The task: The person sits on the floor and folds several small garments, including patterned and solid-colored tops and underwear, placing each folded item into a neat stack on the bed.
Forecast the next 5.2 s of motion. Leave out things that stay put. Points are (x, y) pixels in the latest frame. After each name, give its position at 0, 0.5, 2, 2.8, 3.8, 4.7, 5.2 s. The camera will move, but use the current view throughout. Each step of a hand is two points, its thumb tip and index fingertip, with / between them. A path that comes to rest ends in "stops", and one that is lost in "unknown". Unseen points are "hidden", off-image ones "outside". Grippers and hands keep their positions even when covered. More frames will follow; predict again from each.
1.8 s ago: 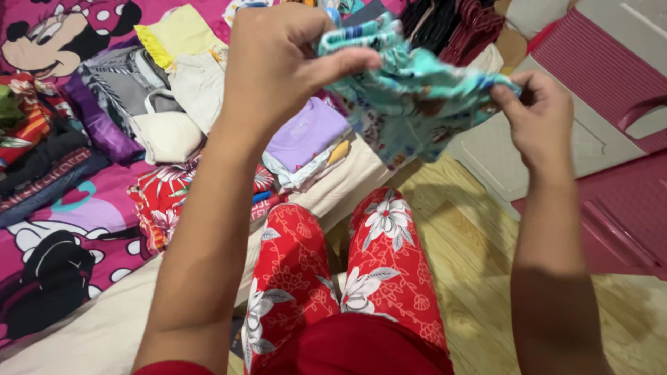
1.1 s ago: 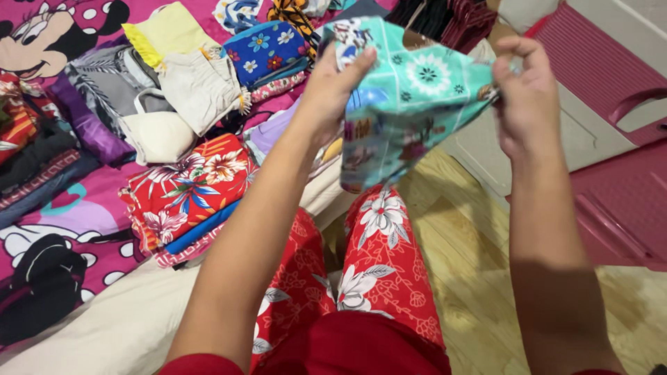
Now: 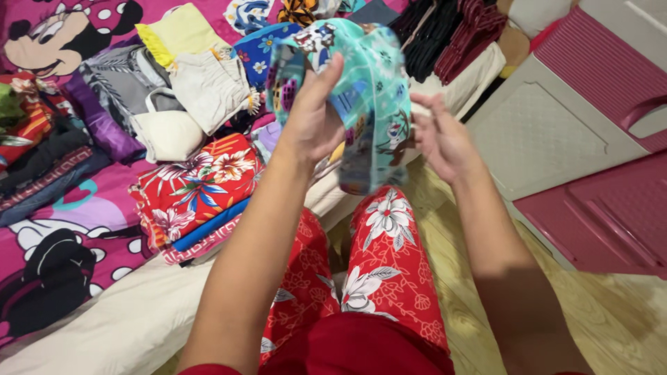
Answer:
teal cartoon-print shorts: (354, 99) (371, 96) (416, 210) (403, 224) (409, 213) (392, 197) (326, 125)
left hand: (338, 57)/(358, 50) (340, 68)/(342, 46) (389, 232)/(400, 210) (365, 257)/(387, 225) (382, 191)/(388, 187) (380, 171)/(386, 167) (299, 127)/(300, 114)
right hand: (431, 105)/(409, 108) (441, 99)/(423, 103) (452, 235)/(439, 219) (433, 257)/(426, 239) (452, 197)/(437, 191) (417, 192)/(406, 192) (362, 125)/(362, 99)

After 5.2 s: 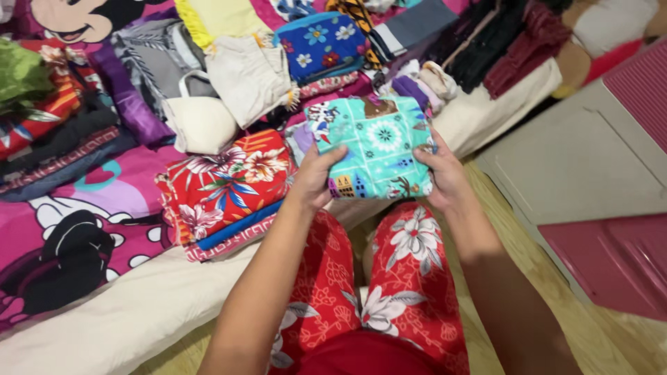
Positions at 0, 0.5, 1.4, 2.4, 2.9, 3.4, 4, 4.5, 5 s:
teal cartoon-print shorts: (373, 146) (333, 139) (339, 133) (340, 137) (338, 144) (345, 131) (322, 16) (317, 18) (318, 35)
left hand: (346, 146)/(347, 129) (327, 161)/(290, 140) (331, 154)/(304, 139) (330, 155)/(330, 155) (332, 163)/(324, 157) (330, 133)/(333, 129) (307, 50)/(280, 30) (299, 49)/(293, 19) (343, 61)/(334, 34)
right hand: (414, 151)/(415, 120) (369, 152)/(368, 153) (374, 143)/(368, 141) (389, 145)/(386, 145) (397, 150)/(387, 155) (391, 117)/(379, 110) (371, 41)/(370, 24) (355, 53)/(353, 44) (387, 30)/(389, 26)

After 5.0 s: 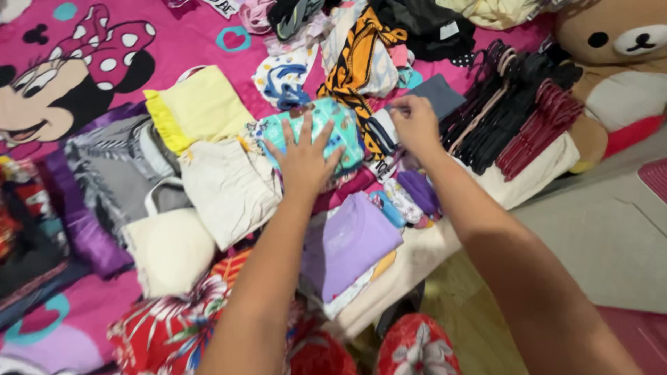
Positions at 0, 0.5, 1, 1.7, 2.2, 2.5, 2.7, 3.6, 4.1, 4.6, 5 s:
teal cartoon-print shorts: (313, 135) (312, 124) (308, 130) (299, 156) stops
teal cartoon-print shirt: (410, 78) (416, 72) outside (409, 150) (377, 111) (397, 249) (463, 338) outside outside outside outside
pink garment: (399, 55) (399, 55) (362, 1) (357, 92) (410, 180) (476, 291) stops
orange and black patterned garment: (354, 63) (354, 63) (341, 73) (363, 45) (363, 45) (363, 45) (363, 45) hidden hidden hidden hidden
white printed garment: (379, 71) (379, 71) (342, 23) (314, 89) (314, 89) (314, 89) (314, 89) hidden hidden hidden hidden
left hand: (342, 152)/(332, 121) (344, 150)/(333, 118) (343, 152)/(331, 123) (406, 105)/(396, 88) (360, 71)/(378, 54) (335, 193)/(398, 189) (366, 240)/(384, 248) (406, 358)/(418, 346) outside/(448, 362) outside outside
right hand: (394, 111)/(395, 105) (404, 90)/(408, 81) outside (461, 185)/(446, 191) (444, 190)/(456, 152) (480, 260)/(478, 220) (560, 321)/(527, 300) outside outside/(485, 372) outside outside

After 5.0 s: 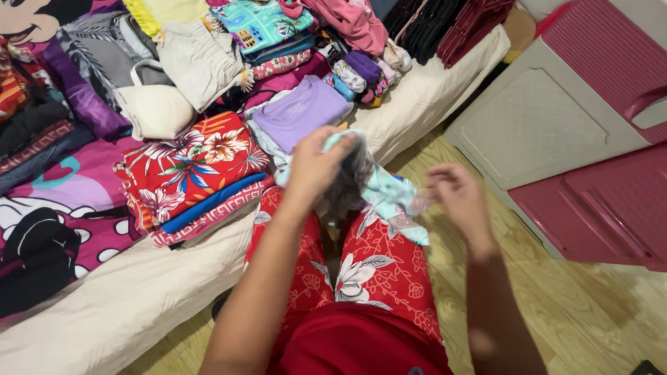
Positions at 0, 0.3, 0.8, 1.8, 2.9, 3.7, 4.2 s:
teal cartoon-print shirt: (367, 185) (389, 177) (396, 184) (396, 190) (404, 186) (372, 182) (382, 178)
left hand: (351, 137)/(351, 135) (385, 163)/(381, 133) (381, 164)/(377, 159) (351, 164)/(353, 146) (349, 193)/(345, 162) (357, 180)/(375, 161) (355, 174)/(359, 148)
right hand: (435, 182)/(427, 174) (385, 177)/(380, 167) (410, 169)/(399, 164) (442, 171)/(423, 155) (450, 157)/(437, 155) (427, 180)/(434, 158) (435, 164)/(405, 154)

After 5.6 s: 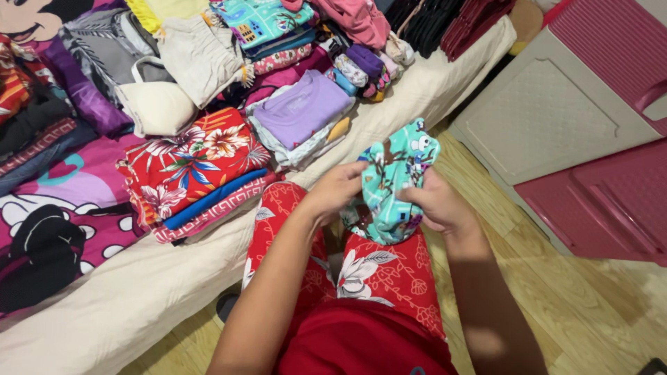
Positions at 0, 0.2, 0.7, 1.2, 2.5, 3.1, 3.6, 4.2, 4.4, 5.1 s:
teal cartoon-print shirt: (396, 182) (400, 182) (402, 183) (381, 187) (382, 195) (377, 205) (392, 204) (406, 209) (381, 209) (377, 207)
left hand: (376, 175)/(382, 177) (374, 179)/(379, 184) (392, 181)/(385, 174) (349, 172)/(355, 173) (384, 170)/(383, 143) (390, 226)/(387, 154) (405, 261)/(412, 161) (378, 216)/(373, 153) (328, 199)/(331, 181) (332, 183)/(328, 178)
right hand: (399, 190)/(393, 157) (412, 173)/(408, 145) (401, 199)/(395, 154) (403, 188)/(399, 152) (410, 181)/(412, 163) (385, 184)/(375, 180) (409, 149)/(399, 151) (542, 184)/(554, 174) (484, 187)/(486, 178) (420, 205)/(420, 196)

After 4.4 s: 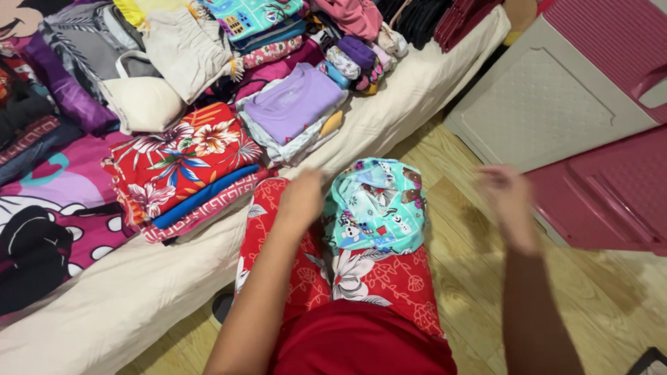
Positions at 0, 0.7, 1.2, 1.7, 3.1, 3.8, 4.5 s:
teal cartoon-print shirt: (375, 206) (371, 203) (368, 203) (377, 146) (411, 140) (416, 153) (426, 175)
left hand: (322, 196)/(325, 178) (325, 180)/(322, 175) (325, 186)/(320, 177) (315, 99)/(303, 98) (364, 124)/(391, 107) (380, 143)/(380, 105) (370, 176)/(380, 156)
right hand: (478, 184)/(480, 175) (414, 202)/(414, 193) (415, 201)/(415, 192) (469, 106)/(472, 106) (486, 72)/(487, 72) (480, 144)/(492, 124) (498, 163)/(502, 149)

